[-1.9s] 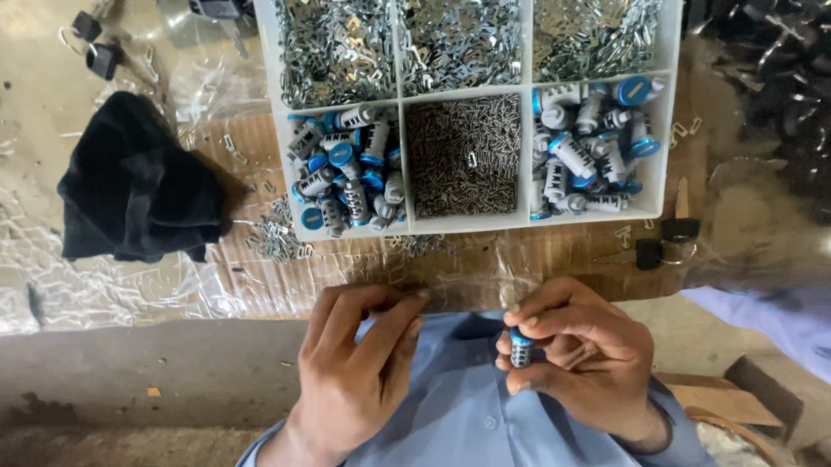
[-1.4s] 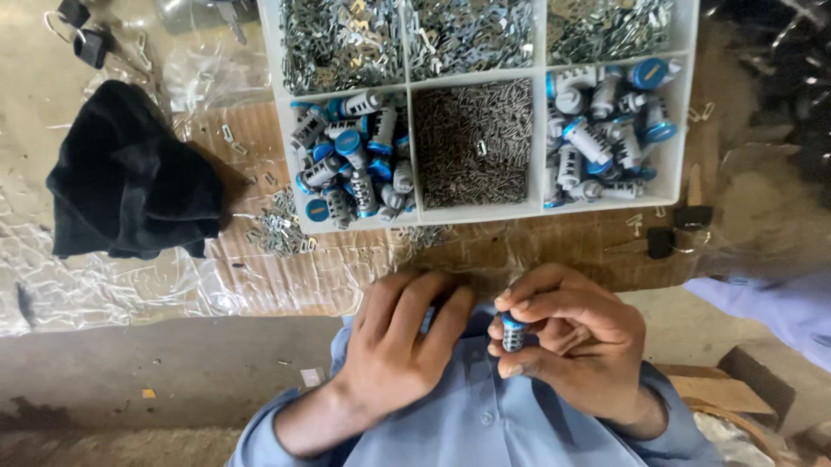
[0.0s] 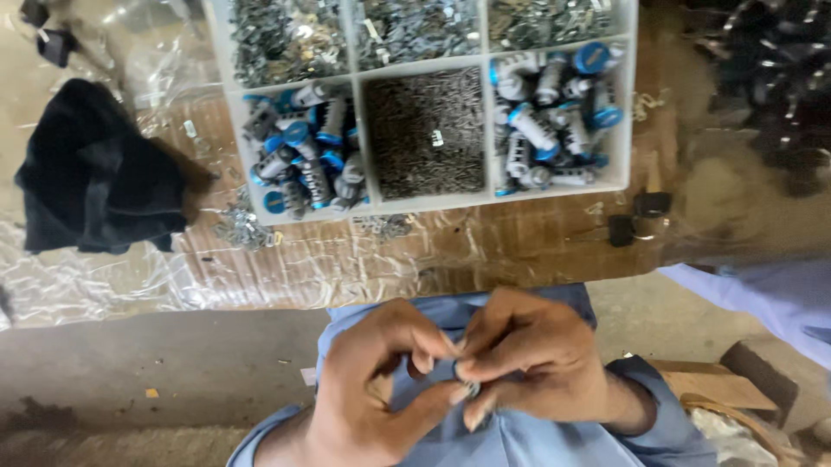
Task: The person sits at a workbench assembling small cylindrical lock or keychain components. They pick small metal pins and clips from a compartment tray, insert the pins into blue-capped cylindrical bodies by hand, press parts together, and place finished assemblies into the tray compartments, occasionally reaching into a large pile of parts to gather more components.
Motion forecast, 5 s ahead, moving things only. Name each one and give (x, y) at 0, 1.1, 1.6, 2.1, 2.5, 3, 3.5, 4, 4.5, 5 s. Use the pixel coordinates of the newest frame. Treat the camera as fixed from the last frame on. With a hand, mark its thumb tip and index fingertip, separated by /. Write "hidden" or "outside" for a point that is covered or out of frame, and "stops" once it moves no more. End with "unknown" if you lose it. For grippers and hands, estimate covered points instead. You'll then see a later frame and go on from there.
blue-capped grey lock cylinder: (469, 377) (529, 330) (513, 336) (578, 341) (589, 337) (529, 330) (480, 332) (474, 340) (496, 329) (528, 348)
left hand: (464, 380)/(457, 354) (516, 355)/(529, 342) (504, 337)/(508, 332) (519, 317)/(531, 282) (562, 279)/(556, 229) (468, 319)/(474, 296) (455, 342)/(455, 327) (434, 321)/(426, 289) (460, 342)/(467, 340) (525, 351)/(525, 292)
right hand: (474, 405)/(470, 358) (528, 361)/(534, 317) (513, 364)/(521, 322) (565, 366)/(580, 320) (570, 362)/(595, 318) (522, 362)/(537, 307) (477, 364)/(487, 311) (471, 370)/(472, 319) (493, 360)/(507, 303) (532, 384)/(535, 330)

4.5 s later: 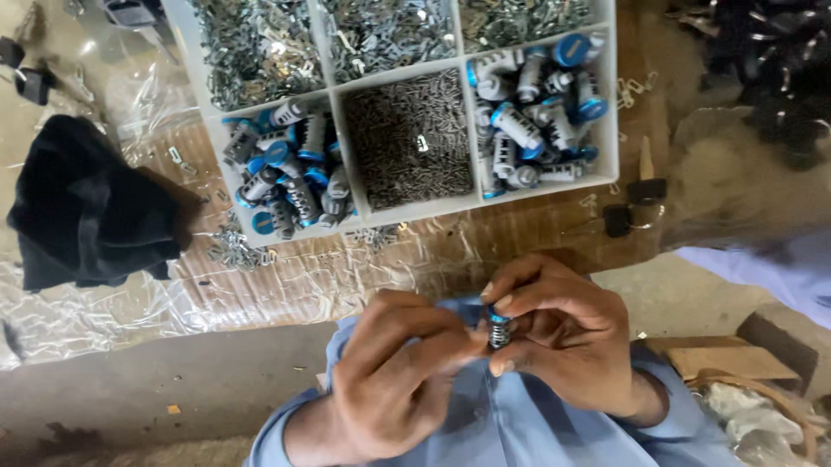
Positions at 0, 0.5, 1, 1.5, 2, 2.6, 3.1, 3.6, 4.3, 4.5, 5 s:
blue-capped grey lock cylinder: (499, 328) (533, 345) (574, 324) (519, 335) (695, 292) (472, 334) (582, 116) hidden hidden hidden hidden
pair of black-headed keys on a ring: (634, 206) (634, 206) (634, 206) (634, 206) (643, 208) (360, 355) (539, 172) hidden hidden hidden hidden
blue-capped grey lock cylinder: (517, 126) (517, 126) (517, 126) (517, 126) (517, 126) (517, 126) (517, 126) (529, 49) (474, 96) (472, 110) (472, 121)
left hand: (464, 345)/(470, 343) (530, 349)/(524, 291) (489, 320)/(502, 300) (527, 365)/(540, 336) (600, 267)/(633, 222) (419, 360)/(395, 352) (379, 250)/(385, 209) (417, 137)/(400, 131) (431, 134)/(422, 100) (441, 144)/(438, 105) (435, 144)/(420, 119)
right hand: (499, 360)/(508, 302) (540, 381)/(538, 326) (564, 355)/(582, 302) (518, 371)/(522, 326) (697, 299)/(705, 277) (485, 337)/(485, 309) (504, 226)/(523, 184) (544, 74)/outside (470, 131)/(474, 41) (480, 145)/(483, 67) (476, 142)/(488, 92)

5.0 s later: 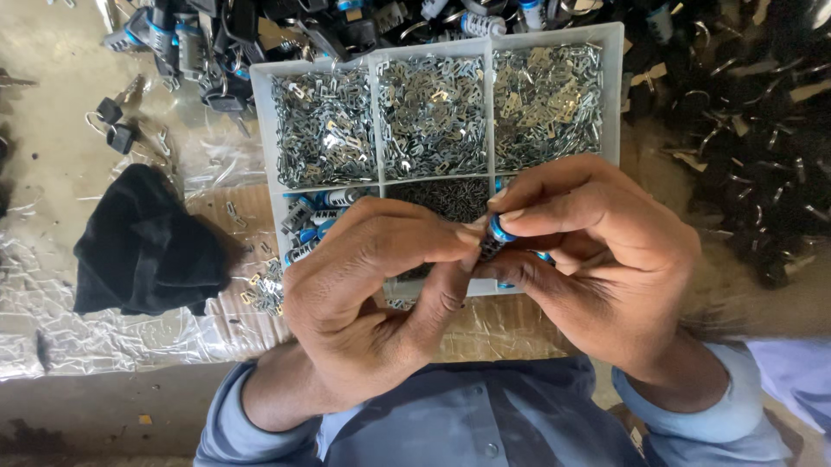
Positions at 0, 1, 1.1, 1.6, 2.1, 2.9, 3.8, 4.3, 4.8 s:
blue-capped grey lock cylinder: (495, 236) (484, 236) (494, 222) (500, 217) (500, 223) (525, 199) (489, 237) (484, 238) (513, 210)
left hand: (464, 256)/(456, 240) (477, 248)/(442, 232) (462, 224)/(443, 213) (465, 238)/(467, 214) (473, 252)/(463, 229) (474, 223)/(457, 214) (460, 253)/(449, 249) (467, 256)/(434, 247) (466, 226)/(447, 211)
right hand: (496, 250)/(510, 214) (491, 246)/(496, 218) (496, 233)/(508, 189) (502, 235)/(521, 183) (505, 234)/(519, 184) (513, 221)/(533, 163) (493, 253)/(504, 219) (489, 256)/(498, 228) (507, 235)/(529, 180)

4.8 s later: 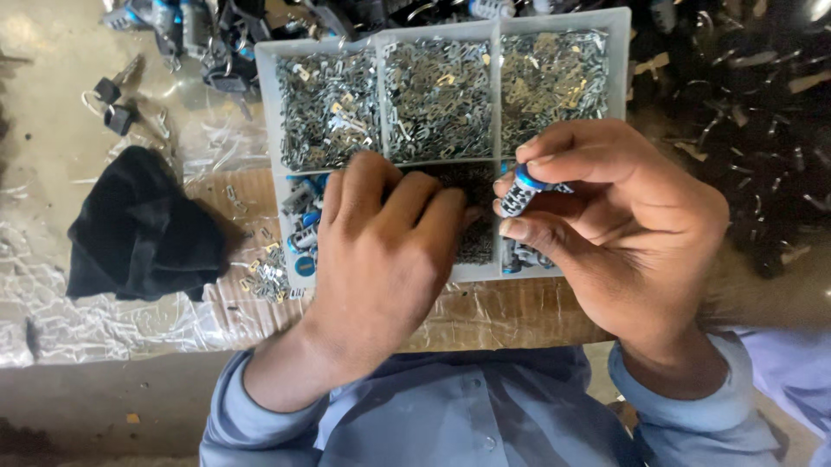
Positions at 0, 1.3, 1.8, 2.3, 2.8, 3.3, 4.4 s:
blue-capped grey lock cylinder: (519, 192) (503, 205) (510, 200) (497, 238) (502, 232) (514, 204) (544, 391)
left hand: (471, 210)/(452, 194) (464, 206)/(456, 188) (459, 228)/(454, 209) (471, 243)/(430, 233) (464, 240)/(429, 230) (464, 210)/(458, 181) (712, 93)/(723, 91)
right hand: (513, 219)/(536, 162) (506, 218)/(518, 178) (514, 211)/(530, 170) (488, 254)/(519, 225) (498, 256)/(519, 210) (517, 217)/(538, 162) (544, 408)/(556, 382)

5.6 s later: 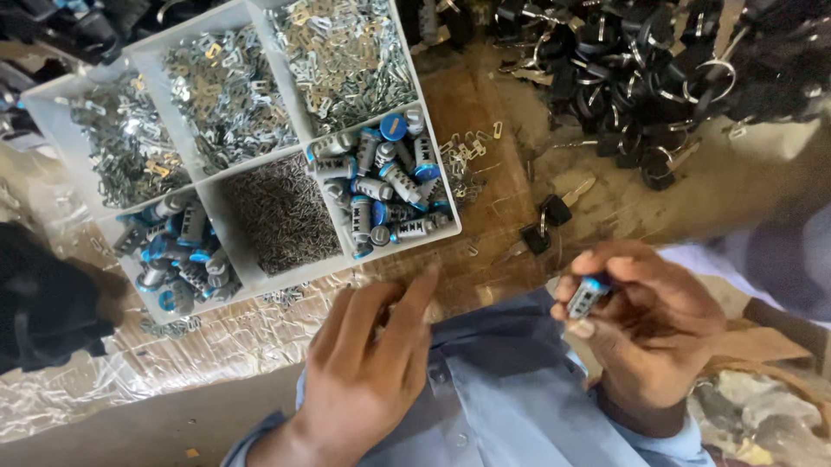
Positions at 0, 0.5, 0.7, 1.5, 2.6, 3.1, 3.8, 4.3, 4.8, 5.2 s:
blue-capped grey lock cylinder: (586, 297) (485, 351) (450, 355) (419, 370) (354, 381) (364, 396) (372, 365) (341, 402) (339, 417) (355, 426)
left hand: (430, 306)/(440, 260) (412, 357)/(406, 349) (419, 365)/(409, 360) (358, 348)/(332, 301) (270, 369)/(230, 346) (292, 359)/(228, 327) (338, 388)/(322, 384) (326, 425)/(313, 425) (314, 432)/(301, 439) (328, 450)/(311, 427)
right hand: (576, 312)/(611, 265) (481, 375)/(488, 331) (455, 371)/(448, 338) (422, 391)/(413, 343) (366, 400)/(344, 361) (373, 412)/(348, 376) (381, 389)/(363, 344) (359, 425)/(333, 388) (358, 436)/(333, 396) (370, 442)/(344, 414)

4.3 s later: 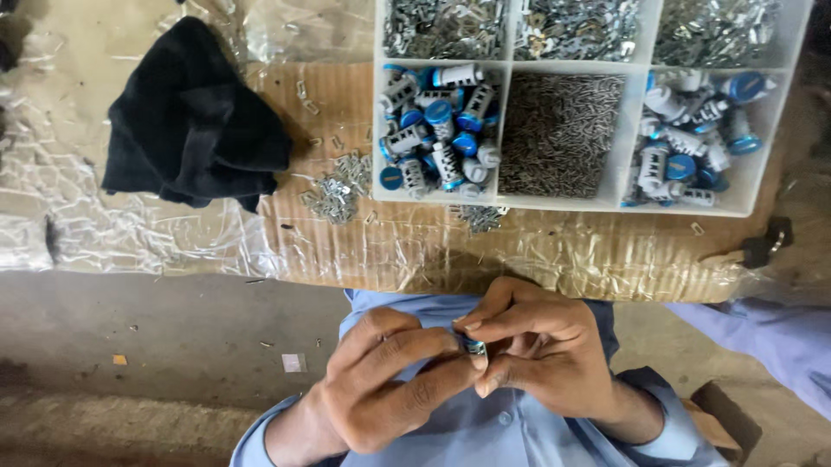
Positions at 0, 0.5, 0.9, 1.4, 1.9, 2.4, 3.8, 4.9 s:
blue-capped grey lock cylinder: (475, 350) (468, 364) (473, 378) (517, 331) (501, 327) (519, 352) (554, 359) (761, 335)
left hand: (460, 368)/(472, 362) (449, 371)/(461, 372) (464, 392)/(456, 364) (424, 316)/(420, 300) (484, 363)/(493, 347) (396, 297)/(403, 278) (511, 301)/(494, 234) (743, 314)/(782, 265)
right hand: (486, 378)/(474, 333) (481, 389)/(469, 342) (479, 399)/(469, 363) (516, 357)/(517, 304) (502, 353)/(505, 315) (518, 371)/(526, 329) (547, 380)/(562, 337) (770, 333)/(814, 317)

